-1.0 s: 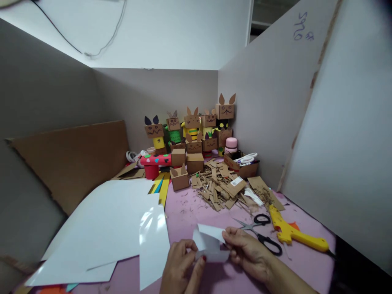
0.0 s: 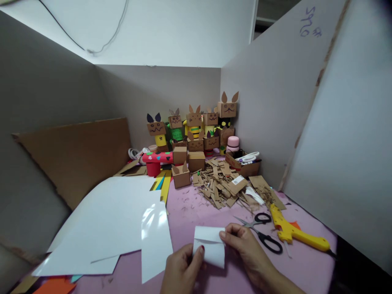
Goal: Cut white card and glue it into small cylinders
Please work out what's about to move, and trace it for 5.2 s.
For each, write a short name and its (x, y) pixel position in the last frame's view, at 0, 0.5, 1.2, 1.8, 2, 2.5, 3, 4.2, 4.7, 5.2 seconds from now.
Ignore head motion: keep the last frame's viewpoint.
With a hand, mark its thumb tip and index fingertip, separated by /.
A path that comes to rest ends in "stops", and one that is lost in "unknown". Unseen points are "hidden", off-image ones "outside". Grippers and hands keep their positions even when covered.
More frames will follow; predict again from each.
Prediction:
small curled white card: (209, 246) (209, 247) (208, 249) (208, 249) (208, 249) (208, 248) (208, 248) (201, 240) (201, 236) (208, 232)
left hand: (204, 245)/(202, 270) (204, 244)/(203, 267) (204, 245)/(203, 266) (205, 245)/(204, 267) (205, 245)/(207, 263) (205, 246)/(207, 238) (201, 241)/(205, 246) (193, 238)/(191, 238) (190, 234)/(192, 235) (202, 239)/(205, 248)
right hand: (219, 233)/(227, 240) (218, 234)/(227, 241) (217, 236)/(225, 243) (217, 237)/(226, 243) (217, 236)/(226, 243) (217, 237)/(227, 243) (216, 238)/(225, 243) (228, 223)/(223, 238) (228, 228)/(223, 239) (222, 231)/(226, 248)

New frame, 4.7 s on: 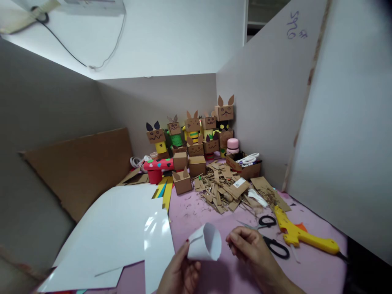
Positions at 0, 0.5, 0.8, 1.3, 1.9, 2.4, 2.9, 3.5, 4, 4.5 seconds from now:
small curled white card: (204, 243) (211, 239) (209, 241) (210, 240) (206, 245) (207, 247) (208, 250) (207, 249) (213, 235) (215, 248)
left hand: (193, 242)/(195, 242) (204, 248)/(208, 257) (208, 250)/(208, 268) (207, 251)/(209, 259) (197, 243)/(198, 249) (207, 246)/(206, 243) (206, 247)/(206, 247) (207, 247)/(206, 249) (210, 252)/(211, 254) (214, 261)/(217, 281)
right hand: (230, 234)/(227, 246) (224, 237)/(229, 256) (221, 241)/(227, 257) (222, 243)/(223, 250) (220, 250)/(220, 261) (217, 254)/(223, 266) (216, 251)/(217, 261) (217, 250)/(217, 263) (223, 236)/(222, 250) (223, 240)/(216, 248)

